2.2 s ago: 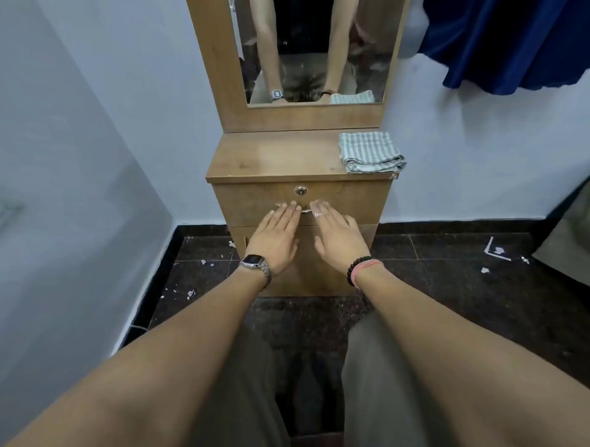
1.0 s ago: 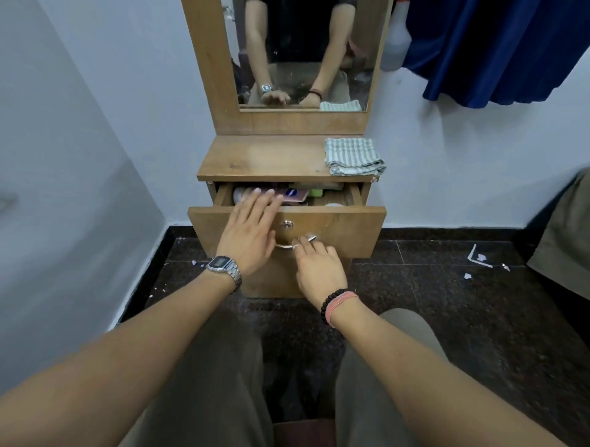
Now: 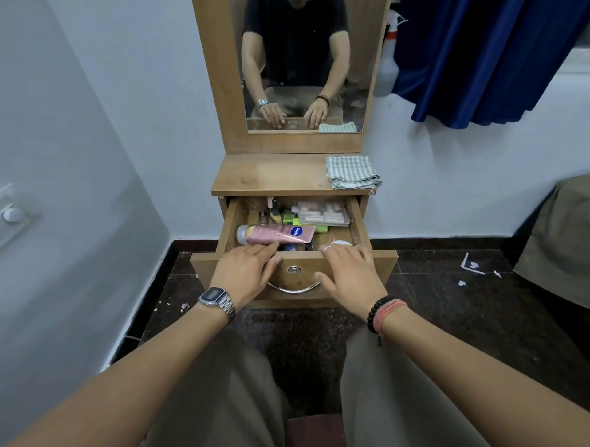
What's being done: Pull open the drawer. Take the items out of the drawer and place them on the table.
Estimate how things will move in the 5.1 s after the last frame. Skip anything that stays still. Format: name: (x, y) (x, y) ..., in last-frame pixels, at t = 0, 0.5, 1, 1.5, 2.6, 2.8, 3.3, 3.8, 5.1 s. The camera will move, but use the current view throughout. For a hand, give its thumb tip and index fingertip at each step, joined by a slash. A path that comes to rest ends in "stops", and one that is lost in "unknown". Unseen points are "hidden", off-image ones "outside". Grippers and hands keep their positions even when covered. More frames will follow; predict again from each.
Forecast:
wooden drawer: (294, 253) (293, 259) (296, 267) stops
clear plastic box of false nails: (323, 214) (323, 214) (323, 214) (323, 214) (337, 227) (331, 220) (266, 182) (247, 170) (249, 164)
left hand: (277, 254)/(275, 245) (278, 264)/(270, 271) (280, 277)/(277, 281) (281, 280)/(279, 284) (319, 219)/(313, 227) (309, 212)/(304, 222) (243, 179)/(241, 187) (225, 165)/(219, 165) (246, 169)/(226, 159)
right hand: (315, 270)/(319, 249) (307, 274)/(319, 271) (312, 298)/(322, 282) (326, 311)/(322, 277) (333, 315)/(321, 271) (331, 314)/(319, 270) (330, 316)/(317, 270) (327, 314)/(313, 265) (326, 312)/(314, 268)

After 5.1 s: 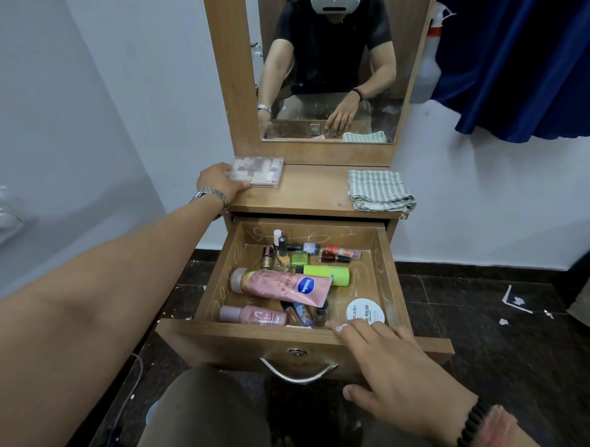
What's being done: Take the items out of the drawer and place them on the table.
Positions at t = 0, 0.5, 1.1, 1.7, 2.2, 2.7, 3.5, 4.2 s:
pink Vaseline tube: (283, 287) (283, 287) (288, 284) (293, 284) (233, 111) stops
left hand: (252, 178)/(230, 165) (244, 183)/(229, 159) (276, 284)/(282, 271) (278, 299)/(275, 270) (243, 126)/(227, 113) (242, 118)/(227, 107) (227, 136)/(223, 123) (307, 297)/(307, 288)
right hand: (334, 376)/(322, 310) (333, 376)/(321, 309) (326, 374)/(323, 313) (324, 367)/(321, 322) (283, 314)/(279, 287) (289, 307)/(285, 287) (297, 303)/(295, 299) (338, 304)/(334, 293)

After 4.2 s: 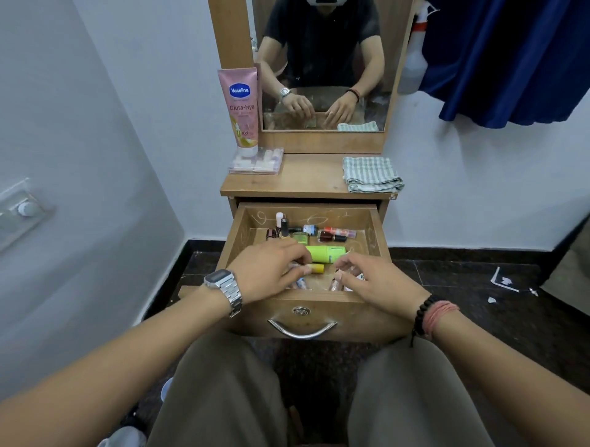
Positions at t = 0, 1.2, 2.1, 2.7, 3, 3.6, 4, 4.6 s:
lime green cylindrical bottle: (325, 254) (315, 182) (294, 141) stops
round white jar: (361, 281) (361, 281) (361, 281) (361, 281) (361, 281) (361, 281) (361, 281) (369, 272)
left hand: (310, 267)/(309, 261) (286, 274)/(291, 279) (287, 273)/(287, 286) (285, 274)/(289, 283) (285, 274)/(288, 282) (289, 277)/(291, 272) (357, 277)/(354, 253) (364, 280)/(362, 268)
right hand: (336, 273)/(332, 265) (307, 191)/(317, 172) (290, 147)/(301, 132) (290, 139)/(306, 126) (307, 147)/(314, 129) (350, 263)/(352, 236) (383, 265)/(371, 243) (371, 272)/(368, 250)

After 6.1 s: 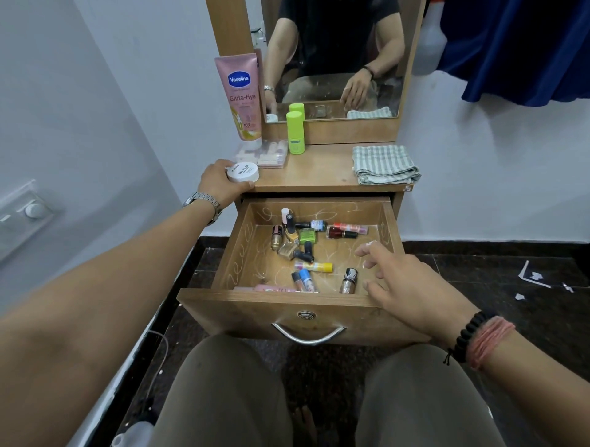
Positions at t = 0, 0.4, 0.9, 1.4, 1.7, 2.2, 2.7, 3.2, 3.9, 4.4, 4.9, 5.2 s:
amber nail polish with black cap: (291, 229) (291, 229) (291, 229) (290, 229) (292, 226) (279, 173) (269, 164) stops
beige nail polish with black cap: (292, 251) (292, 251) (292, 251) (292, 251) (292, 251) (292, 251) (292, 251) (292, 251) (292, 251) (303, 256) (301, 246) (321, 251)
left hand: (253, 182)/(231, 163) (255, 180)/(227, 162) (285, 209)/(296, 199) (287, 221)/(294, 213) (290, 215)/(293, 210) (277, 149)/(269, 150) (270, 139)/(265, 137) (267, 137)/(262, 135) (306, 223)/(311, 223) (308, 264)/(313, 255) (307, 242)/(311, 235) (314, 242)/(324, 232)
right hand: (363, 277)/(353, 248) (361, 279)/(352, 249) (377, 271)/(363, 249) (379, 268)/(364, 247) (378, 268)/(363, 245) (374, 269)/(360, 246) (375, 270)/(360, 249) (375, 272)/(360, 250) (373, 272)/(358, 251) (376, 273)/(359, 252) (374, 275)/(358, 254) (355, 271)/(350, 239)

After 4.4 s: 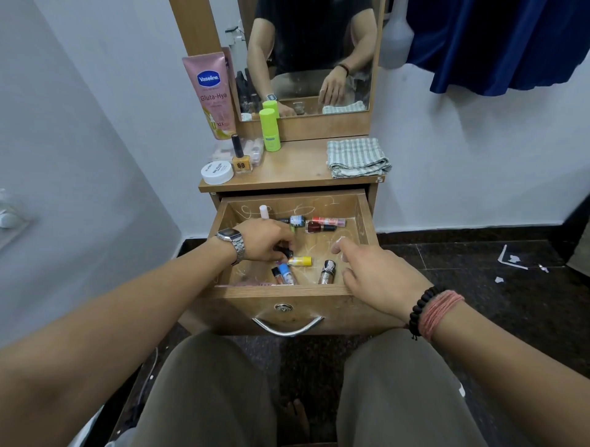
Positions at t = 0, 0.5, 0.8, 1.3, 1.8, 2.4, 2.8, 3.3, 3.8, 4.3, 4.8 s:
beige nail polish with black cap: (281, 250) (277, 241) (292, 243) (281, 234) (240, 166) (233, 164) stops
green nail polish with black cap: (286, 234) (286, 234) (286, 234) (286, 234) (286, 234) (286, 234) (286, 234) (284, 236) (278, 210) (255, 159) (254, 158)
left hand: (286, 258)/(291, 249) (283, 235)/(287, 229) (286, 235)/(295, 224) (256, 232)/(260, 207) (237, 251)/(235, 235) (239, 252)/(237, 240) (240, 254)/(238, 247) stops
right hand: (346, 261)/(331, 242) (345, 263)/(330, 244) (326, 260)/(320, 229) (286, 249)/(286, 237) (242, 173)/(246, 162) (248, 169)/(252, 155) (300, 212)/(291, 215) (300, 242)/(304, 228) (276, 196)/(289, 201) (249, 139)/(270, 145) (246, 141)/(266, 144)

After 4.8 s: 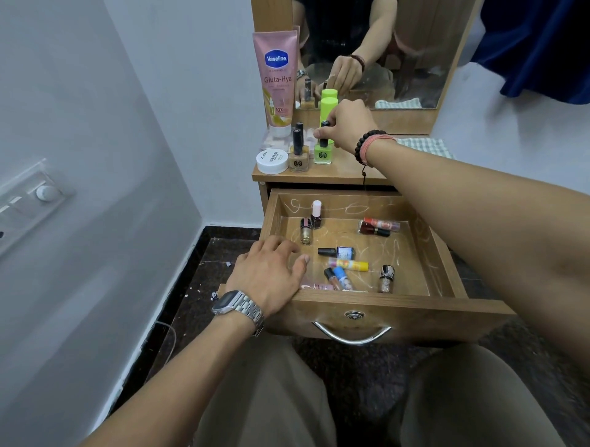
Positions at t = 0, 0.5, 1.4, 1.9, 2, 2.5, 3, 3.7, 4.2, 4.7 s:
light blue nail polish with black cap: (340, 253) (340, 253) (338, 256) (324, 188) (325, 166) (317, 157) stops
glitter nail polish with patterned cap: (386, 279) (386, 279) (386, 279) (386, 279) (386, 279) (386, 279) (386, 279) (380, 250) (365, 124) (351, 124)
right hand: (311, 131)/(331, 136) (309, 123)/(326, 129) (332, 250)/(333, 248) (325, 178)/(326, 174) (328, 157)/(329, 155) (318, 147)/(319, 148) (358, 220)/(344, 229) (389, 252)/(380, 244) (358, 132)/(368, 112) (351, 122)/(358, 103)

